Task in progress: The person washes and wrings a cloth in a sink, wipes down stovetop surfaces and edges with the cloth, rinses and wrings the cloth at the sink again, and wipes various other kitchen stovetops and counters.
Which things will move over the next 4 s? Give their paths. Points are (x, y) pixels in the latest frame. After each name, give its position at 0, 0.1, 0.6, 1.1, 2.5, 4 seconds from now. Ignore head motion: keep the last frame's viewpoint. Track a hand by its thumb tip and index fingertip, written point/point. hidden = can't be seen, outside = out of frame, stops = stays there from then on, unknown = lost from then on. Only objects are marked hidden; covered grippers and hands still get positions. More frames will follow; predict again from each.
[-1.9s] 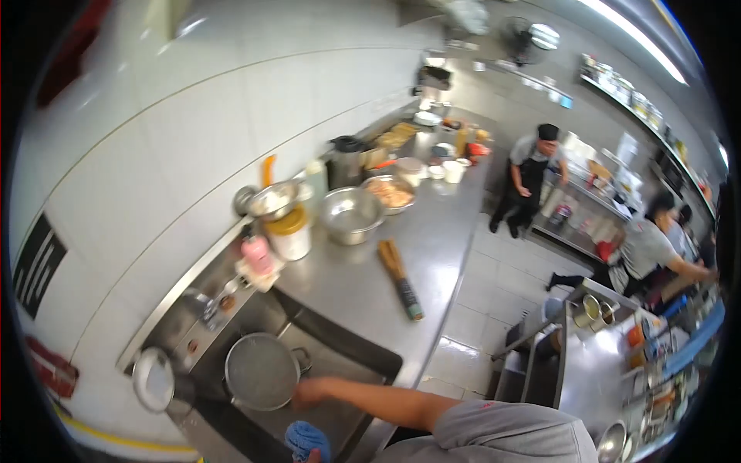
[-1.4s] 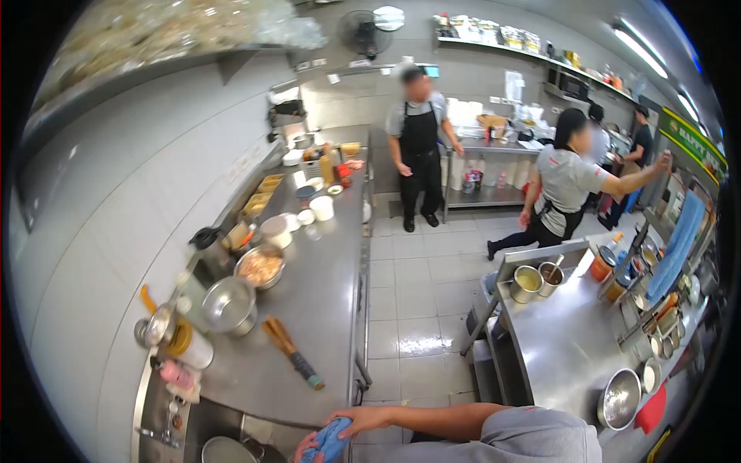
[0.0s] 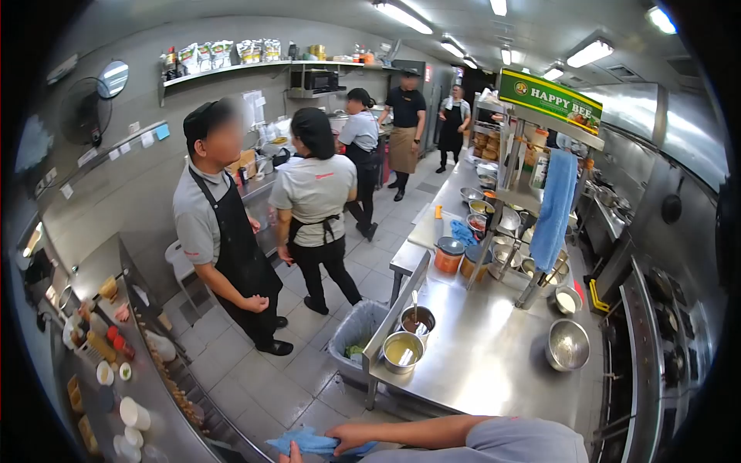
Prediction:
blue cleaning cloth: (310, 442) (292, 436) (265, 379) (277, 301) (281, 247) (323, 268)
left hand: (301, 456)/(292, 439) (286, 449)/(279, 433) (271, 397)/(268, 391) (269, 307)/(273, 306) (268, 217)/(277, 221) (311, 240)/(320, 249)
right hand: (335, 450)/(325, 438) (314, 444)/(312, 435) (267, 373)/(264, 374) (273, 305)/(284, 296) (320, 273)/(320, 274) (350, 294)/(356, 291)

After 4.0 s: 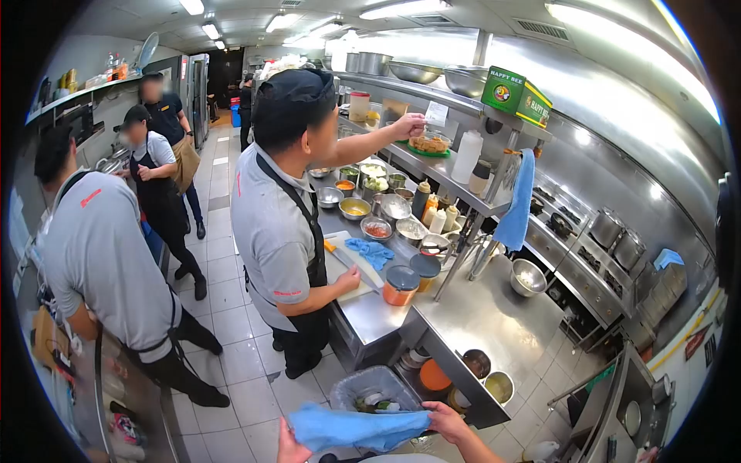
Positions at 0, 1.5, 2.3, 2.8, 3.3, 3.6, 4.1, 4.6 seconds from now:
blue cleaning cloth: (357, 428) outside outside (580, 441) (592, 394) (588, 390) (600, 352) (597, 319)
left hand: (281, 416)/(307, 414) (432, 452)/(427, 449) outside/(553, 451) (585, 420)/(587, 415) (592, 380)/(592, 374) (584, 389)/(587, 382) (597, 344)/(594, 345) (600, 312)/(597, 313)
right hand: (426, 414)/(421, 406) outside outside/(547, 458) (587, 447)/(595, 439) (602, 395)/(606, 394) (590, 395)/(592, 392) (607, 354)/(606, 354) (600, 320)/(594, 322)

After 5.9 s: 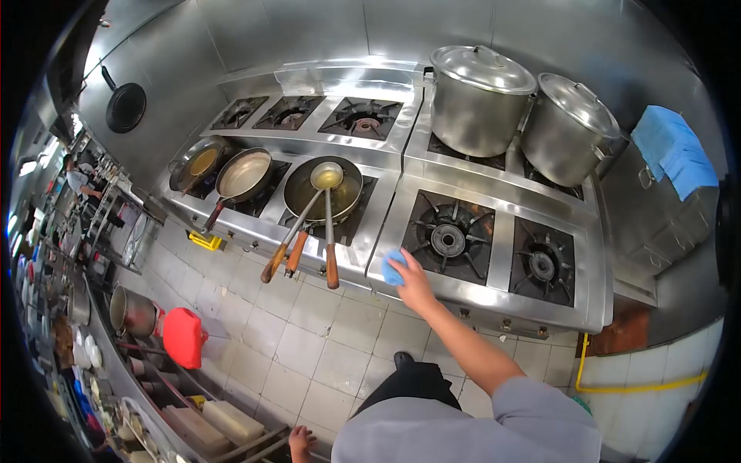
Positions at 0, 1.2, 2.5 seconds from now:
blue cleaning cloth: (394, 267) (374, 234) (407, 166)
left hand: (304, 424)/(304, 422) (287, 384)/(290, 381) (337, 378)/(337, 375)
right hand: (401, 279)/(391, 258) (376, 248)/(369, 225) (410, 171)/(406, 169)

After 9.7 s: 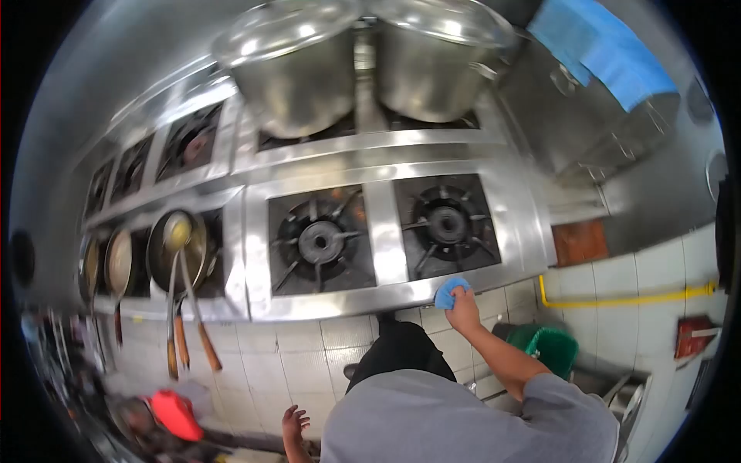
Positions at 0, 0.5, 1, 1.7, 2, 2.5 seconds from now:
blue cleaning cloth: (452, 292) (292, 321) (261, 328) (204, 334) (193, 320) (168, 319)
left hand: (298, 412)/(296, 404) outside outside outside (238, 459)/(247, 456) (206, 448)/(214, 447)
right hand: (450, 303)/(454, 291) (292, 332)/(291, 318) (272, 332)/(258, 326) (200, 335)/(189, 326) (201, 329)/(186, 314) (173, 327)/(162, 313)

